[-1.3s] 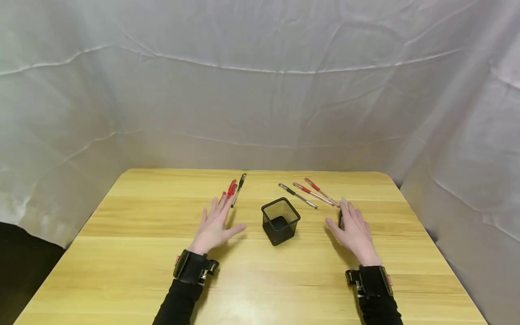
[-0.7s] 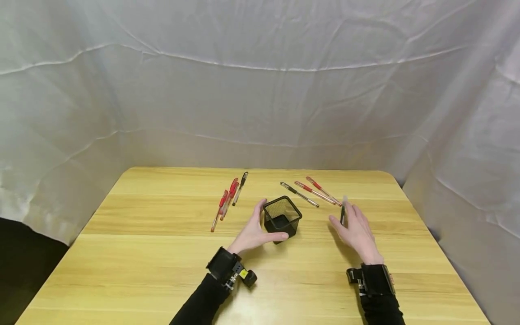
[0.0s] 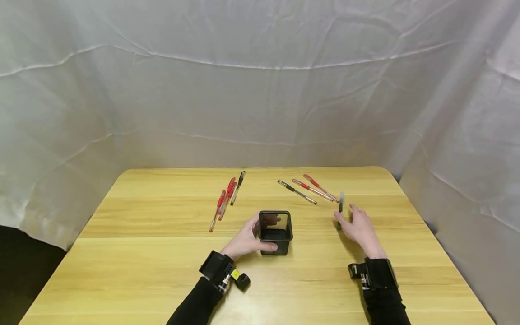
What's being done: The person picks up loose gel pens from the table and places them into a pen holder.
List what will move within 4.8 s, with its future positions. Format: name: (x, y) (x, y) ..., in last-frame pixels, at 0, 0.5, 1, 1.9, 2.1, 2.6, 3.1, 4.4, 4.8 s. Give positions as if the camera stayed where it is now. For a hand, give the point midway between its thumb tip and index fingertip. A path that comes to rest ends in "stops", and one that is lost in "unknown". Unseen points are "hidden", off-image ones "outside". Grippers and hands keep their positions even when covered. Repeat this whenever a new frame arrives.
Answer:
dark green pen with translucent cap: (340, 209) (340, 211) (343, 211) (347, 213) (349, 211) (351, 206) (348, 199) (295, 200) (285, 222)
right hand: (344, 209) (344, 213) (344, 211) (349, 214) (349, 212) (351, 206) (347, 199) (294, 203) (290, 210)

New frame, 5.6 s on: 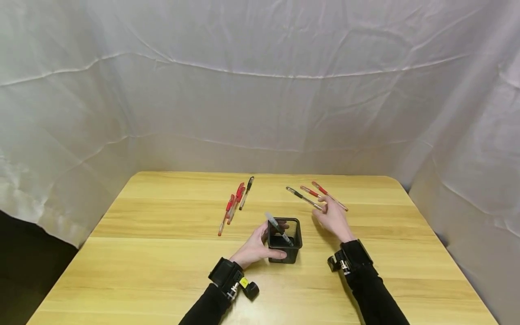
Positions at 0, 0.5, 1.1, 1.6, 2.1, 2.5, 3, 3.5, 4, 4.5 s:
black gel pen: (306, 199) (306, 199) (306, 199) (306, 199) (306, 200) (309, 203) (311, 206) (312, 208) stops
right hand: (318, 206) (317, 203) (312, 204) (312, 205) (312, 205) (317, 207) (322, 214) (324, 218) stops

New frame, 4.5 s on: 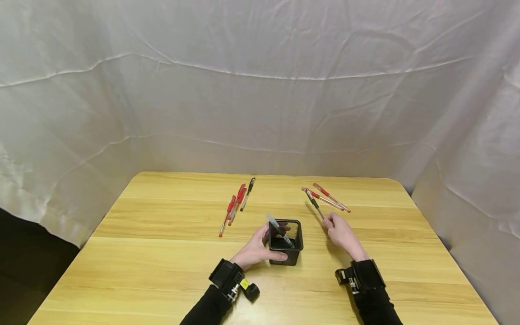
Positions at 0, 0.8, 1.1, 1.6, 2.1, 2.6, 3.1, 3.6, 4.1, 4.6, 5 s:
black gel pen: (318, 209) (325, 192) (332, 186) (339, 189) (323, 199) (301, 210) (291, 216) (279, 233) stops
right hand: (326, 223) (328, 205) (330, 200) (329, 200) (315, 208) (300, 219) (293, 226) (301, 216) (319, 215) (322, 213) (323, 208)

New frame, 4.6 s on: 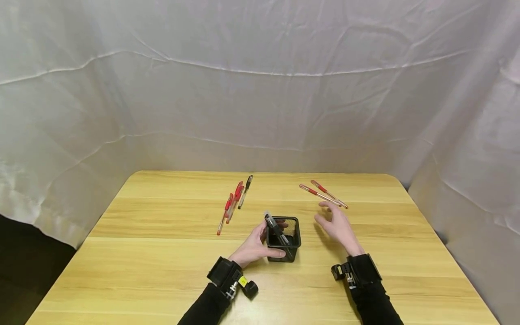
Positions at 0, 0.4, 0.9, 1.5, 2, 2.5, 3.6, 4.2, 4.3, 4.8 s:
red gel pen: (320, 196) (320, 196) (320, 196) (320, 198) (320, 204) (318, 208) (317, 216) (318, 214) (318, 213) (319, 204)

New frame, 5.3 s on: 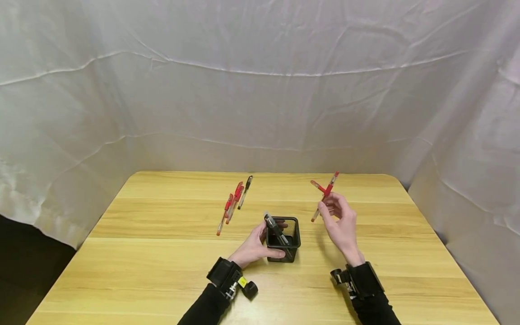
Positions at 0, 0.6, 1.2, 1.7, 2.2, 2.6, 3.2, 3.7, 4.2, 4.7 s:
red gel pen: (325, 197) (323, 196) (302, 206) (290, 218) (285, 226) (281, 228) stops
red gel pen: (323, 190) (323, 190) (323, 190) (323, 190) (323, 190) (323, 190) (323, 190) (323, 190) (328, 195) (333, 193)
right hand: (323, 202) (319, 203) (300, 213) (290, 225) (288, 228) (311, 210) (326, 203) (330, 198) (331, 201) (337, 200)

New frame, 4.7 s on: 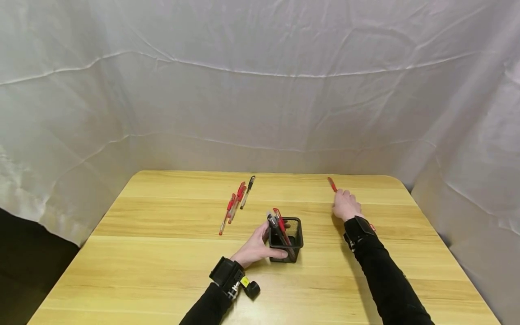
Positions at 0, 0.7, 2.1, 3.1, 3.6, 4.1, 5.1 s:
red gel pen: (337, 193) (344, 197) (339, 201) (330, 199) (326, 197) (318, 196) (296, 209)
right hand: (339, 201) (346, 208) (341, 213) (328, 209) (322, 207) (314, 208) (295, 219)

